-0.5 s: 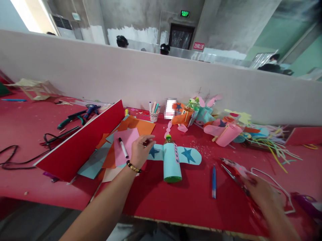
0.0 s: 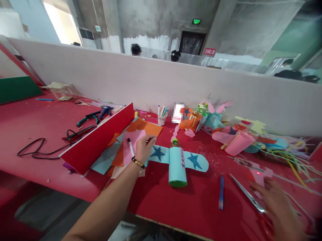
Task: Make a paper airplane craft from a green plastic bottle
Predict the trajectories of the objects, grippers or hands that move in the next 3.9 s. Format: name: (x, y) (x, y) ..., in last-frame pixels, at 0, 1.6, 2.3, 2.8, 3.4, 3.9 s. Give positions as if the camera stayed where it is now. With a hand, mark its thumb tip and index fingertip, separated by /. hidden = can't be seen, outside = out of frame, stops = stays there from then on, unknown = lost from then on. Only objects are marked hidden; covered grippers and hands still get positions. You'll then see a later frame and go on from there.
pink hot glue gun: (258, 173) (242, 161) (237, 162) (235, 159) (230, 167) (227, 169)
small pink paper cutout: (190, 133) (197, 133) (188, 155) (199, 167) stops
green bottle airplane with light blue star wings: (177, 164) (177, 164) (173, 146) (168, 147) stops
left hand: (155, 138)/(156, 138) (203, 126)/(200, 123) (179, 166)/(187, 162) (194, 169)/(193, 172) (190, 169)/(197, 168) (191, 170)/(195, 168)
right hand: (249, 179)/(260, 179) (238, 165)/(234, 165) (232, 167)/(228, 166) (232, 164)/(229, 164) (227, 173)/(226, 174) (224, 175)/(226, 185)

